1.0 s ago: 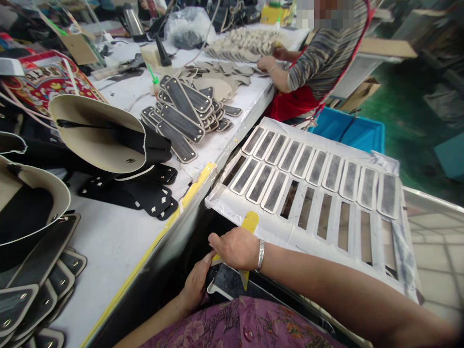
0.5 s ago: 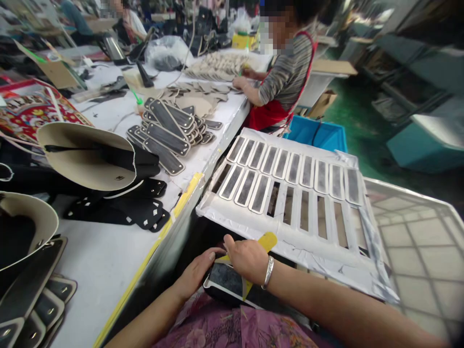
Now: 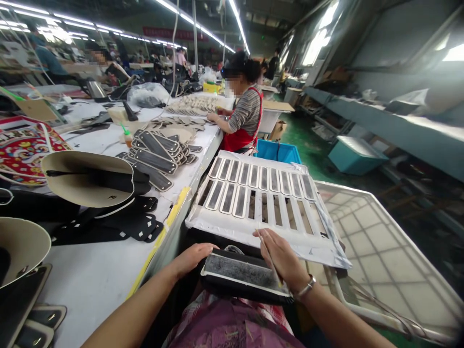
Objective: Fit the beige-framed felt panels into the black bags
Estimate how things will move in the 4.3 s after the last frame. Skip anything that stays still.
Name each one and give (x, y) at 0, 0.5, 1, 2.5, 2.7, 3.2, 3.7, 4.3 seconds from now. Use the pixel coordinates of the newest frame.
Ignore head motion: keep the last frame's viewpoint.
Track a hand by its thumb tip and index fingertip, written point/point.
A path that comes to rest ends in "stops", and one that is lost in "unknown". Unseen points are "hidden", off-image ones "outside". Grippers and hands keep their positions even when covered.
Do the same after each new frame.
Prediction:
yellow forked plastic scraper: (271, 259) outside (249, 324) (214, 312) (202, 312) (209, 296) (213, 295) (223, 288)
black bag with framed felt panel: (243, 276) (245, 280) (248, 281) (247, 282) (248, 280) (251, 274) (251, 275) (259, 276)
left hand: (214, 247)/(222, 251) (212, 255)/(215, 253) (204, 249)/(216, 247) (188, 254)/(208, 246) (191, 253)/(208, 245) (202, 245)/(214, 244) (211, 246)/(214, 245) (231, 249)/(227, 253)
right hand: (264, 231)/(254, 237) (273, 317)/(255, 320) (246, 302)/(253, 321) (212, 289)/(212, 293) (199, 286)/(188, 304) (205, 287)/(189, 299) (207, 283)/(195, 296) (207, 283)/(205, 294)

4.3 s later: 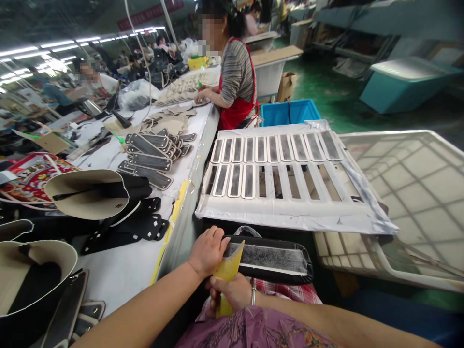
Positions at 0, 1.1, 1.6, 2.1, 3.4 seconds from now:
yellow forked plastic scraper: (227, 277) (191, 248) (198, 237) hidden (312, 217)
black bag with framed felt panel: (265, 261) (244, 266) (241, 276) (239, 267) (251, 263)
left hand: (230, 237)/(228, 242) (198, 269)/(202, 244) (190, 272)/(200, 248) (194, 270)/(200, 247) (204, 254)/(208, 238)
right hand: (207, 275)/(210, 284) (179, 245)/(180, 244) (184, 226)/(189, 232) unknown

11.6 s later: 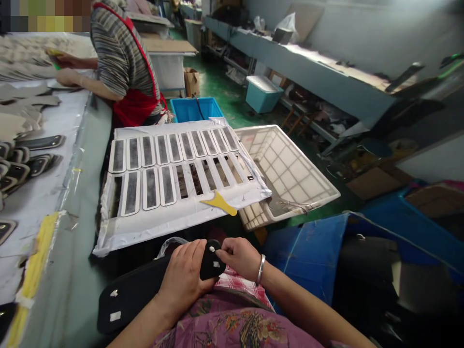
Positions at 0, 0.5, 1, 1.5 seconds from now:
black studded base panel: (161, 287) (160, 279) (160, 282) (164, 275)
left hand: (211, 271)/(207, 243) (210, 270)/(208, 241) (212, 276)/(208, 250) (149, 294)/(149, 280)
right hand: (219, 252)/(225, 259) (218, 249)/(226, 256) (216, 248)/(225, 251) (182, 280)/(174, 251)

